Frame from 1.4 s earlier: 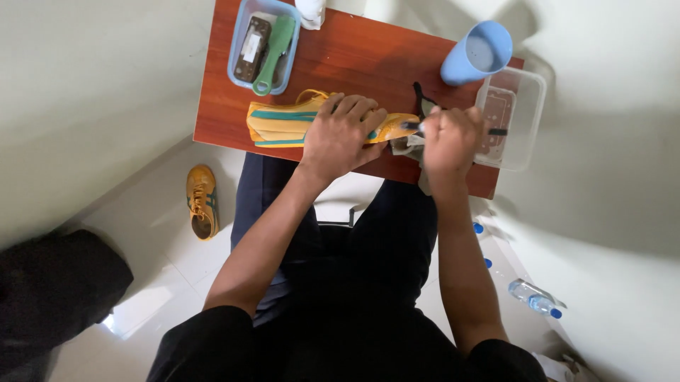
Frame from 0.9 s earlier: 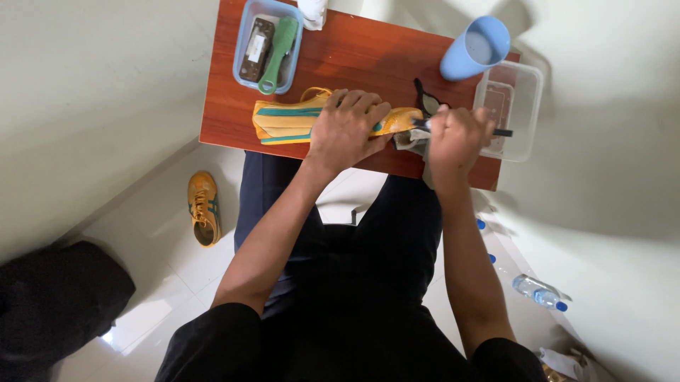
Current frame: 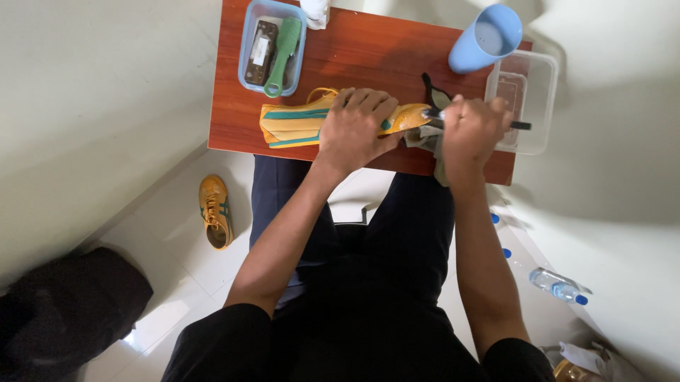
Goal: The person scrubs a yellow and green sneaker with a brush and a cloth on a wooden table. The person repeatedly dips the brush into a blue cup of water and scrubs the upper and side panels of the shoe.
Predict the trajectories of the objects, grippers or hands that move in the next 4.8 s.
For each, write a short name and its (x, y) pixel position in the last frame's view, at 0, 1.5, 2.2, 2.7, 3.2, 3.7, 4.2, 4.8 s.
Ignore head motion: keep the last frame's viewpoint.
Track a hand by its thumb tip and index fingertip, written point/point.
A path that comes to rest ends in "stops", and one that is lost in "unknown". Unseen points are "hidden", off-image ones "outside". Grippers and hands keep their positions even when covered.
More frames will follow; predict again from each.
black-handled toothbrush: (476, 120) (476, 127) (464, 120) (462, 127) (472, 114) (463, 127) (467, 128) (473, 113)
right hand: (462, 97)/(458, 124) (459, 103)/(459, 125) (449, 98)/(446, 130) (445, 108)/(444, 133) (457, 90)/(457, 122) (447, 107)/(444, 131) (453, 106)/(449, 133) (451, 94)/(457, 125)

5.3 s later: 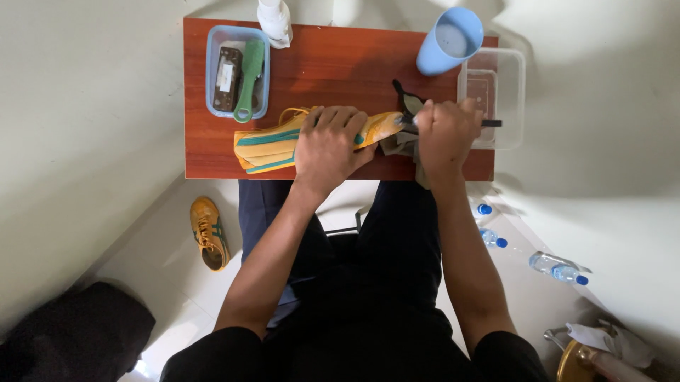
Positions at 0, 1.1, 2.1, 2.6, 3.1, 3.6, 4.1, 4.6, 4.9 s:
black-handled toothbrush: (450, 121) (440, 124) (446, 128) (437, 129) (443, 125) (443, 114) (434, 124) (445, 124) (447, 129)
right hand: (430, 102)/(432, 131) (423, 106)/(425, 135) (435, 105)/(433, 132) (425, 111)/(425, 139) (426, 103)/(425, 131) (420, 94)/(426, 123) (414, 104)/(417, 135) (431, 103)/(432, 128) (433, 107)/(432, 132)

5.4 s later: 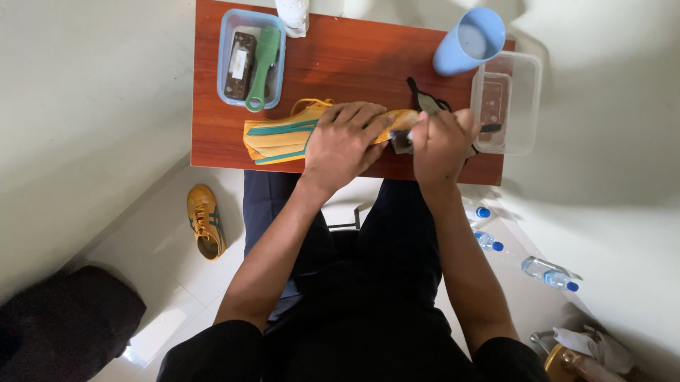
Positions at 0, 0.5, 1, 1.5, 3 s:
black-handled toothbrush: (444, 132) (461, 122) (452, 124) (461, 121) (458, 125)
right hand: (427, 110)/(427, 140) (450, 98)/(444, 126) (432, 102)/(433, 134) (443, 99)/(442, 127) (441, 101)/(437, 128)

